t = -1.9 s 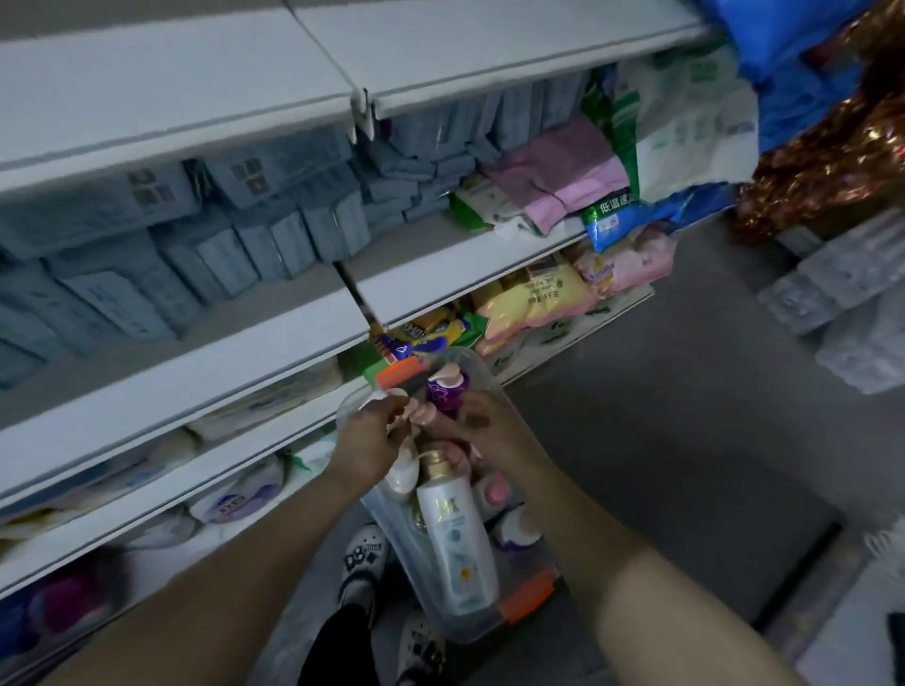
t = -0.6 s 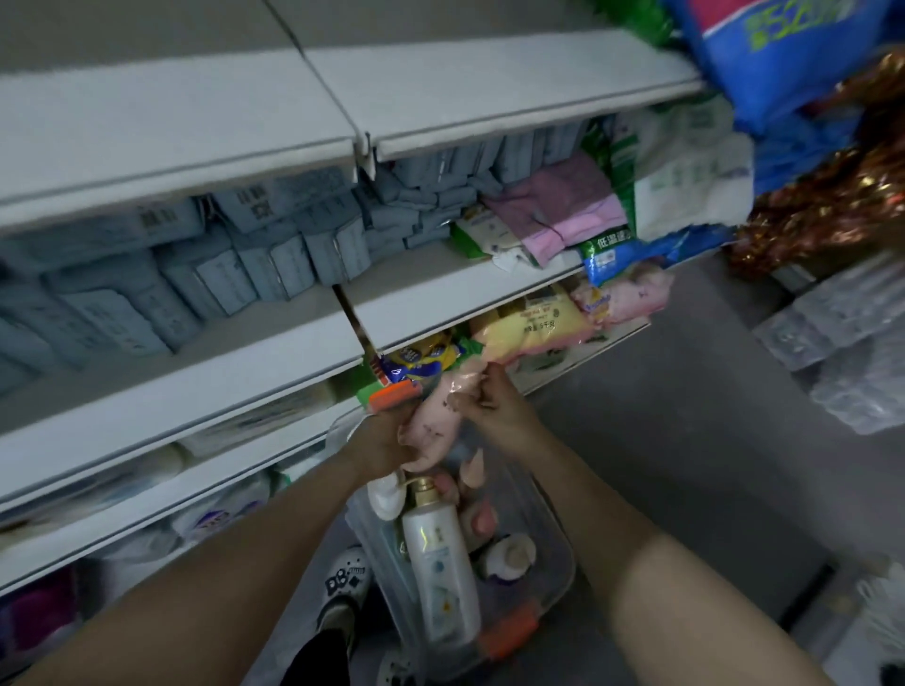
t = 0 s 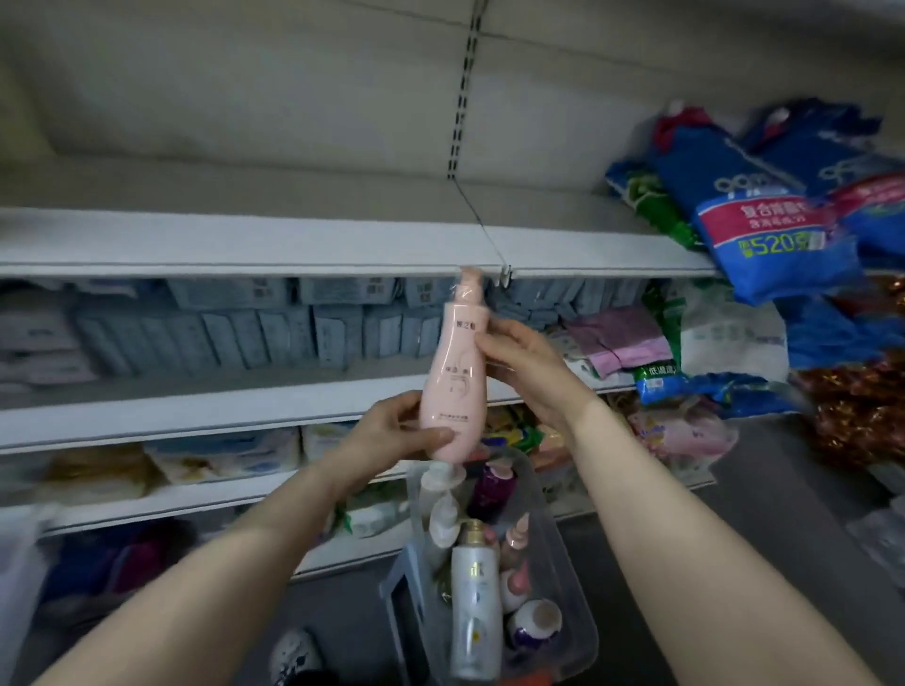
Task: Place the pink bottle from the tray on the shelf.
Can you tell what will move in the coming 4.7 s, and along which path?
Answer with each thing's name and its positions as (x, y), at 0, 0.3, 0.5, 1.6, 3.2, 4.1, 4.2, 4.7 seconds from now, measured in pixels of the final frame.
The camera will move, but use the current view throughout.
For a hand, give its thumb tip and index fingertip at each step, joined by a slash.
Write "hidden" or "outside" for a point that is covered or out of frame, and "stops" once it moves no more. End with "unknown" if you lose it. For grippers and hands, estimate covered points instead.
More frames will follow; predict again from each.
pink pump bottle: (457, 375) (360, 294) (277, 225) (97, 101) (93, 82) hidden hidden hidden
left hand: (449, 441)/(444, 407) (357, 367)/(349, 335) (268, 299)/(261, 267) (98, 153)/(74, 143) (114, 135)/(95, 121) (520, 387)/(527, 355) (539, 424)/(547, 393) (516, 513)/(523, 491)
right hand: (477, 342)/(474, 333) (367, 267)/(365, 255) (270, 204)/(269, 187) (65, 83)/(73, 48) (150, 122)/(162, 83) (556, 413)/(579, 380) (576, 452)/(597, 420) (559, 523)/(573, 507)

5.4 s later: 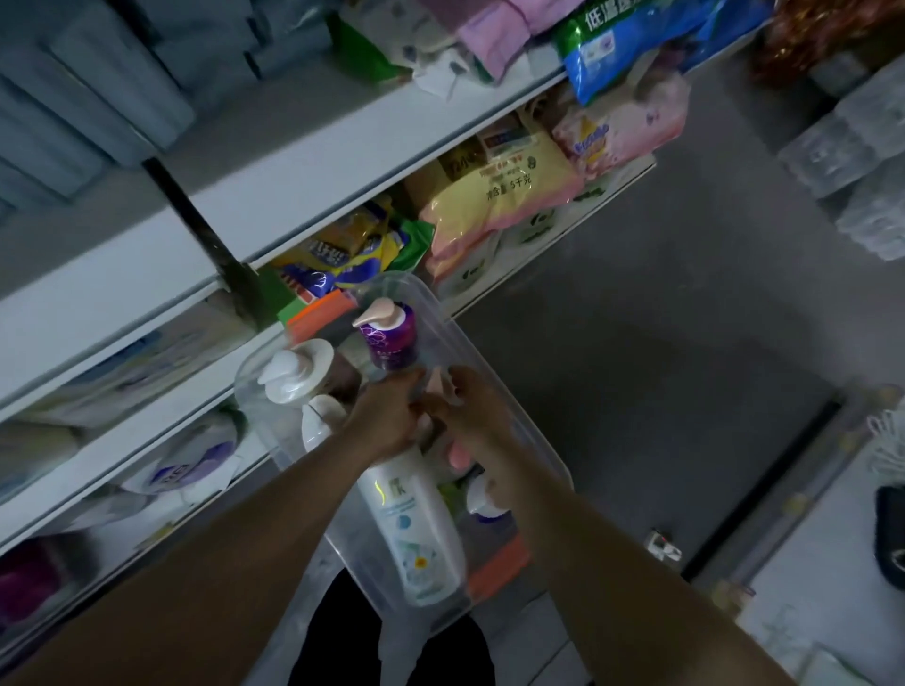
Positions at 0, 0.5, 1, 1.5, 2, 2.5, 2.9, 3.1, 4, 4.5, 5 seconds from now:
pink pump bottle: (440, 396) (446, 393) (440, 368) (45, 514) hidden hidden hidden hidden hidden hidden hidden
left hand: (424, 400)/(428, 383) (422, 413)/(433, 367) (434, 451)/(417, 352) (199, 675)/(146, 497) unknown
right hand: (419, 395)/(444, 373) (449, 371)/(448, 373) (511, 214)/(477, 223) outside unknown

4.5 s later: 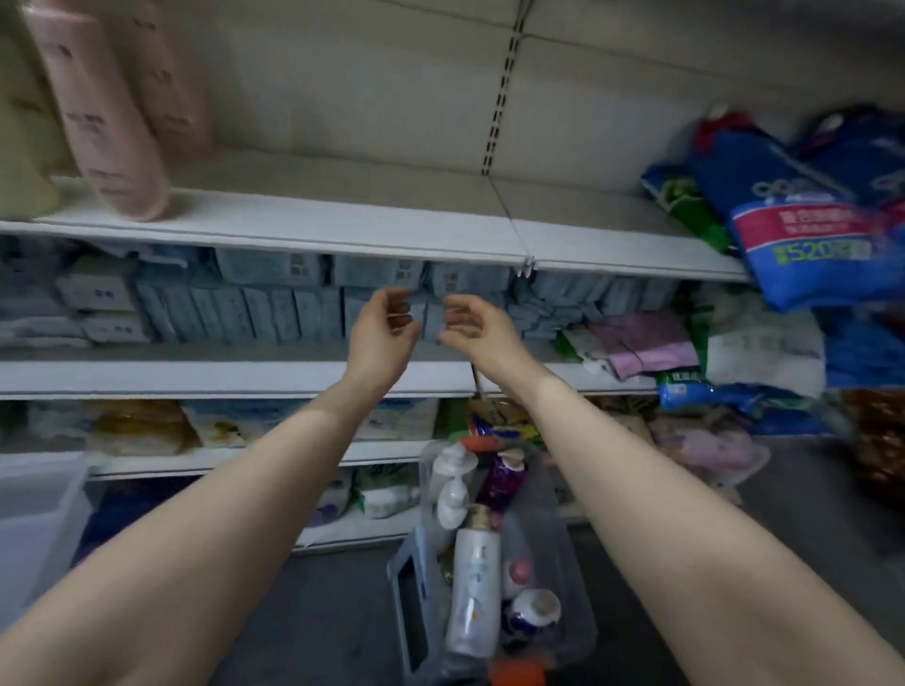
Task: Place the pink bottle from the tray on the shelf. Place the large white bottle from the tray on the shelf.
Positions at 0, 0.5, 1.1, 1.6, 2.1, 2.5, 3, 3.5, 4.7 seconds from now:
white Dove bottle with pink pump: (498, 530) (498, 530) (498, 530) (501, 526) (499, 524) (509, 514) (507, 513) (525, 492) (460, 353)
left hand: (417, 320)/(408, 296) (492, 432)/(492, 410) (482, 495)/(495, 482) (502, 512)/(509, 504) (504, 512)/(490, 516) (506, 498)/(507, 487) (500, 496)/(506, 492) (502, 483)/(519, 467) (465, 409)/(444, 365)
right hand: (440, 335)/(445, 305) (529, 460)/(531, 434) (511, 528)/(519, 508) (524, 545)/(527, 526) (492, 531)/(495, 511) (511, 494)/(509, 496) (508, 495)/(509, 499) (531, 478)/(537, 472) (473, 297)/(469, 291)

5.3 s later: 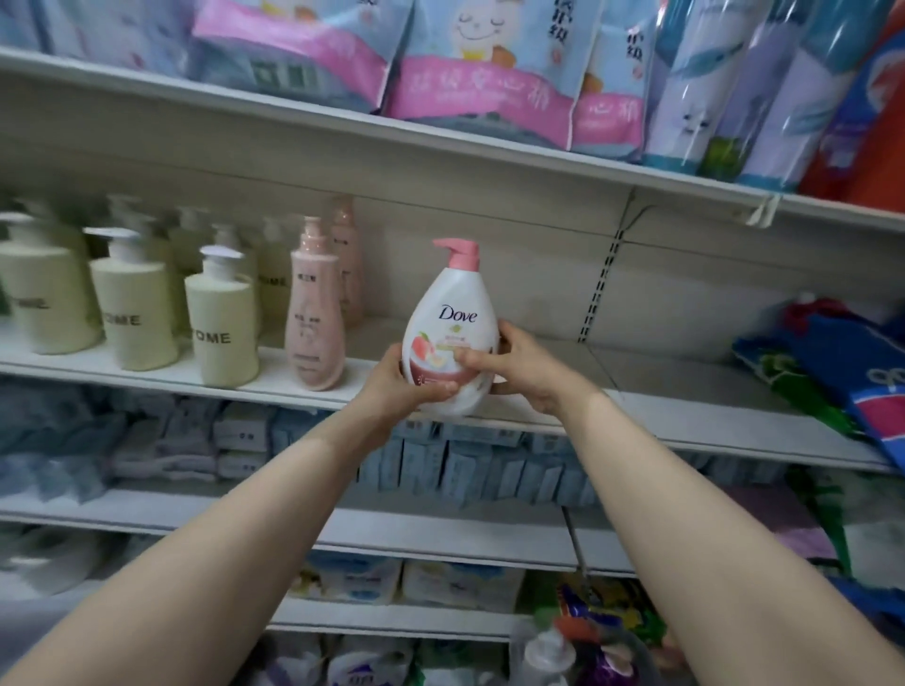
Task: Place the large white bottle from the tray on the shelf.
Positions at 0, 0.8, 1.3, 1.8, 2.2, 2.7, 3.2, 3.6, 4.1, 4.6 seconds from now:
white Dove bottle with pink pump: (451, 337) (416, 305) (409, 291) (410, 283) stops
right hand: (455, 356)/(466, 331) (419, 318)/(433, 298) (407, 301)/(426, 280) (419, 310)/(438, 286) (440, 327)/(455, 295) (536, 396)/(547, 361) (629, 513)/(635, 485) (640, 669)/(636, 641) outside outside

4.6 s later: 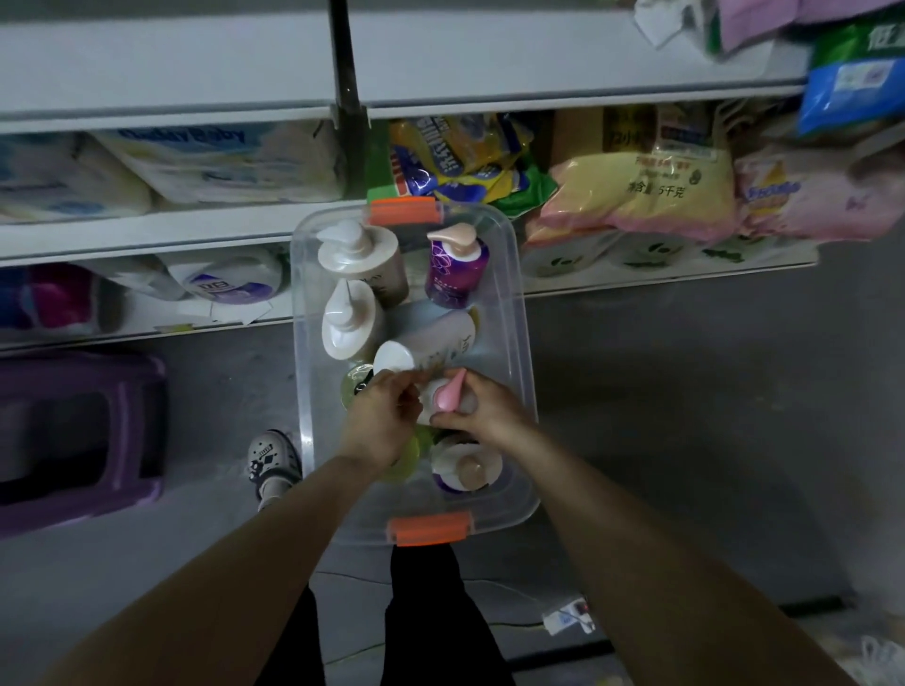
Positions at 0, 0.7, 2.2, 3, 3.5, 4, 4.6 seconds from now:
left hand: (411, 403)/(424, 377) (428, 423)/(412, 364) unknown
right hand: (431, 422)/(443, 380) (427, 343)/(438, 332) unknown

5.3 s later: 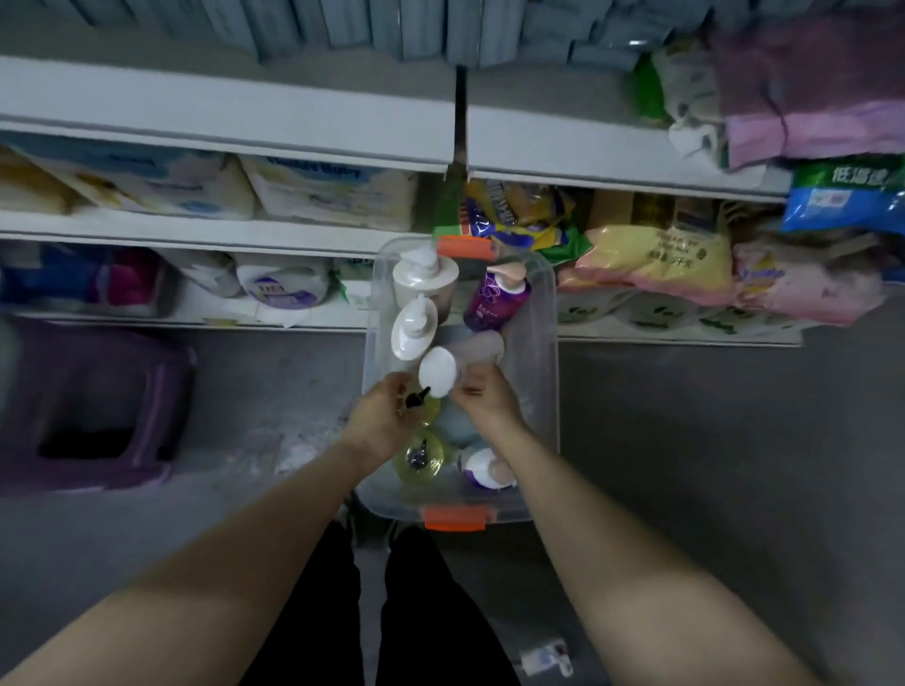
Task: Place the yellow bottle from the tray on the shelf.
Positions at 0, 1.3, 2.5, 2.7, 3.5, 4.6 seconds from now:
yellow bottle with black pump: (420, 457) (446, 427) outside hidden hidden outside
left hand: (426, 406)/(413, 381) (422, 470)/(423, 434) outside unknown
right hand: (447, 395)/(460, 380) (447, 386)/(442, 413) outside unknown

